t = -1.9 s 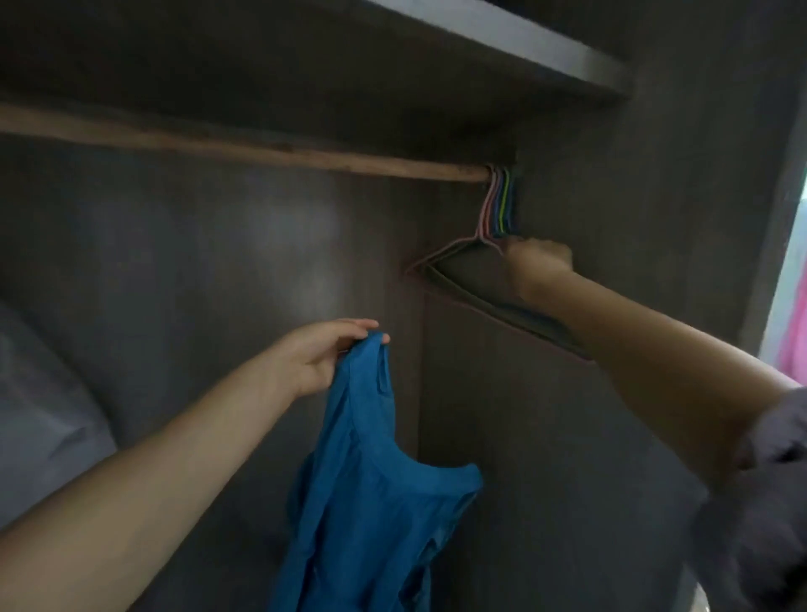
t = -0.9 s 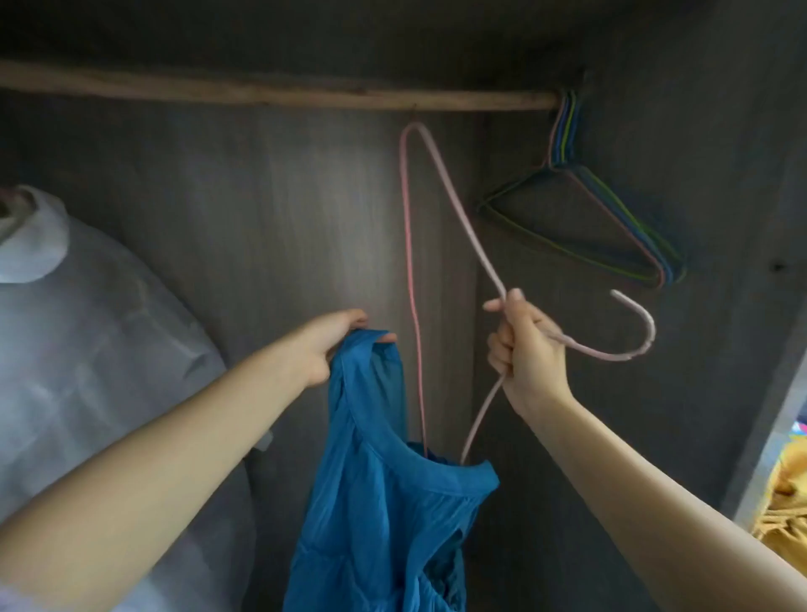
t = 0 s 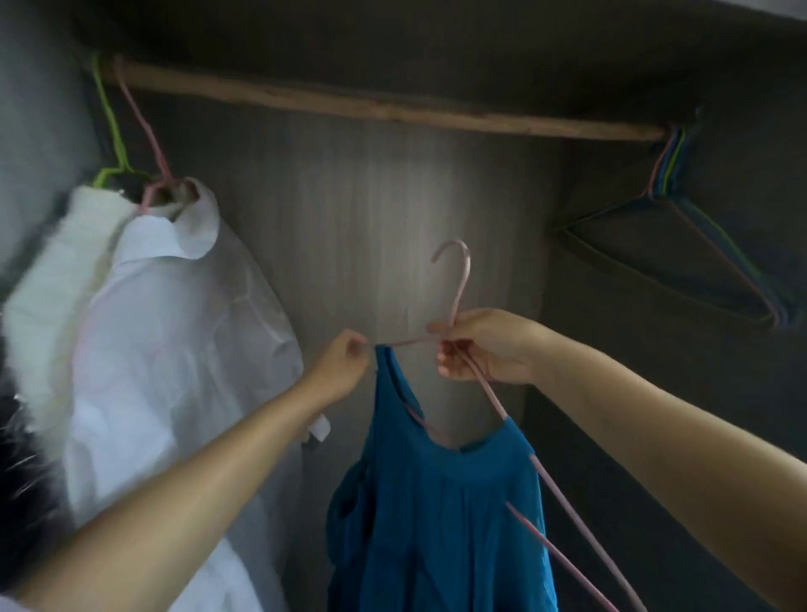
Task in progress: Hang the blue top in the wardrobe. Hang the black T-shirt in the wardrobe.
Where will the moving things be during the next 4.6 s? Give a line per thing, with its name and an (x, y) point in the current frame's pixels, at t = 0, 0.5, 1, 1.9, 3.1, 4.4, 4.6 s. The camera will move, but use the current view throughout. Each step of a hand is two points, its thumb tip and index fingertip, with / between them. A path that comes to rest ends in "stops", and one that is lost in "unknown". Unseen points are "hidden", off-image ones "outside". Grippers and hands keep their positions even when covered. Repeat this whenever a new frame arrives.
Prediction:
blue sleeveless top: (441, 530) (344, 389) (271, 402) (233, 407) stops
light pink hanger: (467, 391) (304, 228) (191, 202) hidden hidden hidden hidden
left hand: (366, 347)/(367, 345) (337, 213)/(326, 237) (155, 252)/(157, 195) (609, 566)/(613, 558) outside outside outside
right hand: (434, 334)/(420, 329) (254, 170)/(253, 179) (173, 192)/(184, 202) outside/(725, 579) unknown

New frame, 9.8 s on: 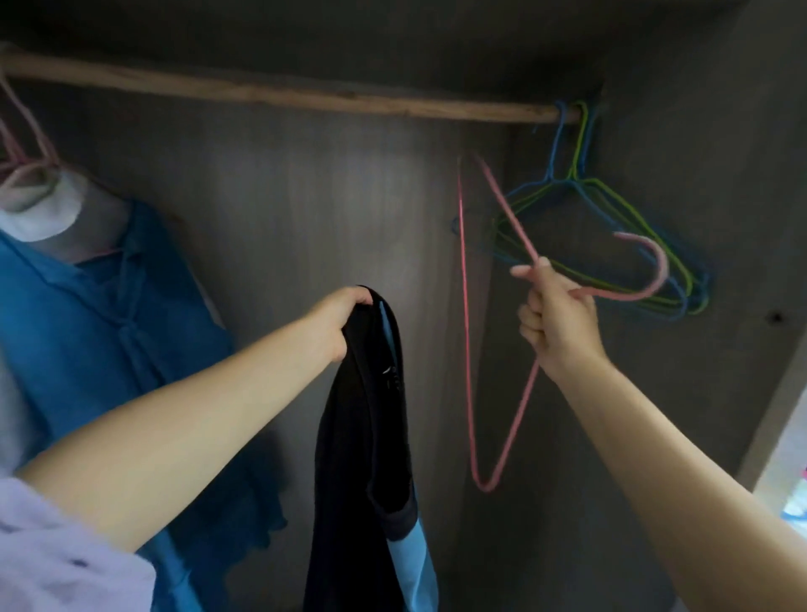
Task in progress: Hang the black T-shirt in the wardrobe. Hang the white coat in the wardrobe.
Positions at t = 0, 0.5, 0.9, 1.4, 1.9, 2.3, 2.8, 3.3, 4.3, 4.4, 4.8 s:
black and blue printed T-shirt: (366, 473) (353, 492) (414, 524) (449, 558) (384, 436) (209, 367) (129, 385) (104, 384) stops
coral pink hanger: (511, 315) (437, 319) (438, 390) (466, 437) (339, 277) (88, 138) outside outside stops
left hand: (378, 311)/(379, 317) (357, 314)/(360, 321) (279, 344)/(291, 343) (361, 403)/(384, 402) (385, 318)/(376, 323) (99, 173)/(101, 180) outside (235, 276)/(247, 237) outside outside outside
right hand: (543, 257)/(518, 272) (485, 299)/(449, 330) (441, 364)/(433, 407) (423, 412)/(424, 428) (308, 260)/(290, 249) (73, 136)/(80, 153) outside/(11, 202) (283, 271)/(297, 236) unknown

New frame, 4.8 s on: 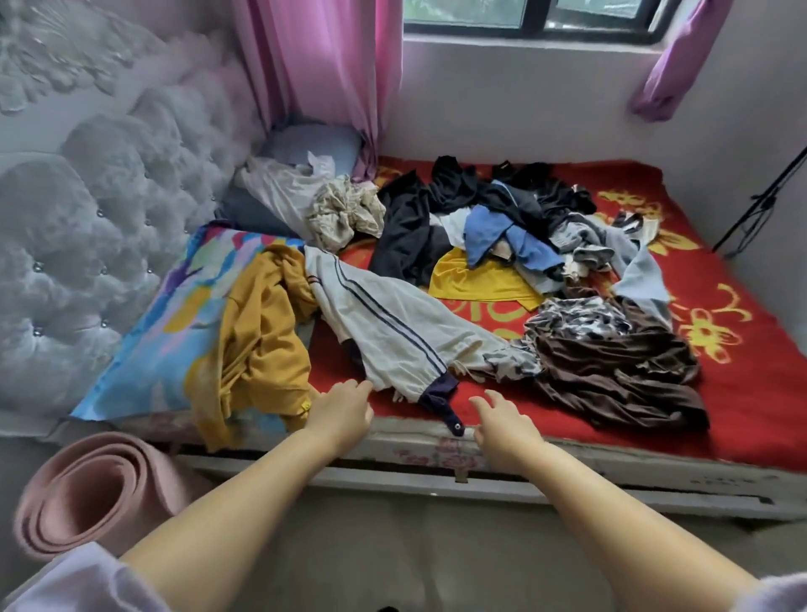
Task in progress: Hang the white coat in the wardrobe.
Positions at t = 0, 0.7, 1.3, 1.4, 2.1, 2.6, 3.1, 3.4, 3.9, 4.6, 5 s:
white coat with navy collar and stripes: (391, 328) (391, 328) (393, 340) (397, 336) (398, 299) (445, 285) (389, 398) (305, 525) outside hidden hidden
left hand: (369, 400)/(372, 382) (344, 303)/(345, 305) (329, 290)/(309, 271) (325, 287)/(312, 280) (367, 260)/(371, 257) (354, 267)/(367, 262) (309, 260)/(326, 273) (136, 456)/(177, 458) unknown
right hand: (477, 425)/(472, 398) (406, 304)/(399, 300) (355, 302)/(356, 306) (359, 301)/(359, 305) (384, 225)/(383, 228) (431, 166)/(435, 175) (408, 266)/(398, 261) (333, 370)/(326, 389) unknown

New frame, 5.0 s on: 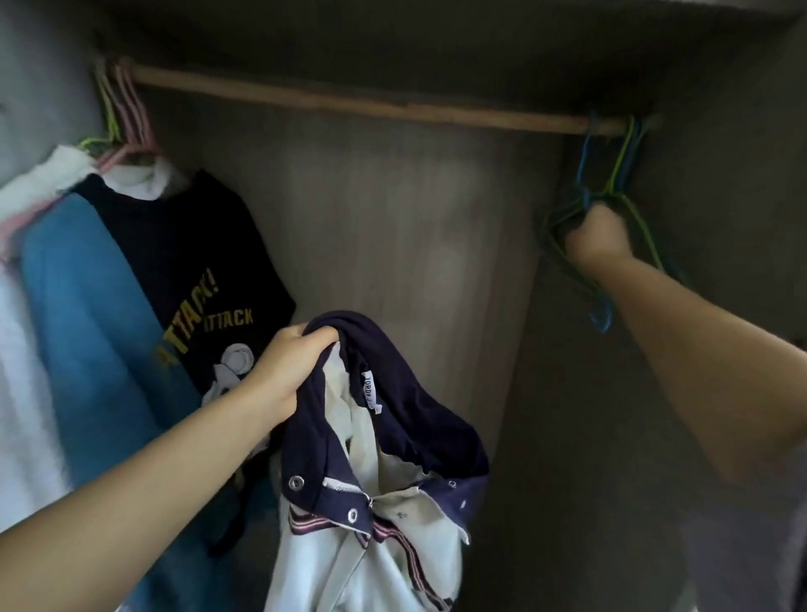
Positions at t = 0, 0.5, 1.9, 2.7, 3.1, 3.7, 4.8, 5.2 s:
white coat with navy collar and stripes: (372, 492) (354, 517) (386, 525) outside (371, 516) (188, 291) (180, 290) (162, 315)
blue hanger: (586, 252) (474, 280) (379, 414) (432, 516) (366, 368) (158, 91) (128, 112) (130, 137)
left hand: (339, 335)/(347, 339) (363, 360)/(364, 365) (324, 342)/(323, 348) (403, 410)/(400, 416) (369, 372)/(365, 380) (173, 144)/(171, 139) (116, 177)/(117, 139) (120, 195)/(119, 139)
right hand: (578, 232)/(587, 226) (555, 268)/(525, 292) (444, 436)/(410, 423) (440, 510)/(420, 518) (366, 370)/(367, 365) (156, 107)/(165, 120) (134, 140)/(149, 151) (176, 159)/(207, 153)

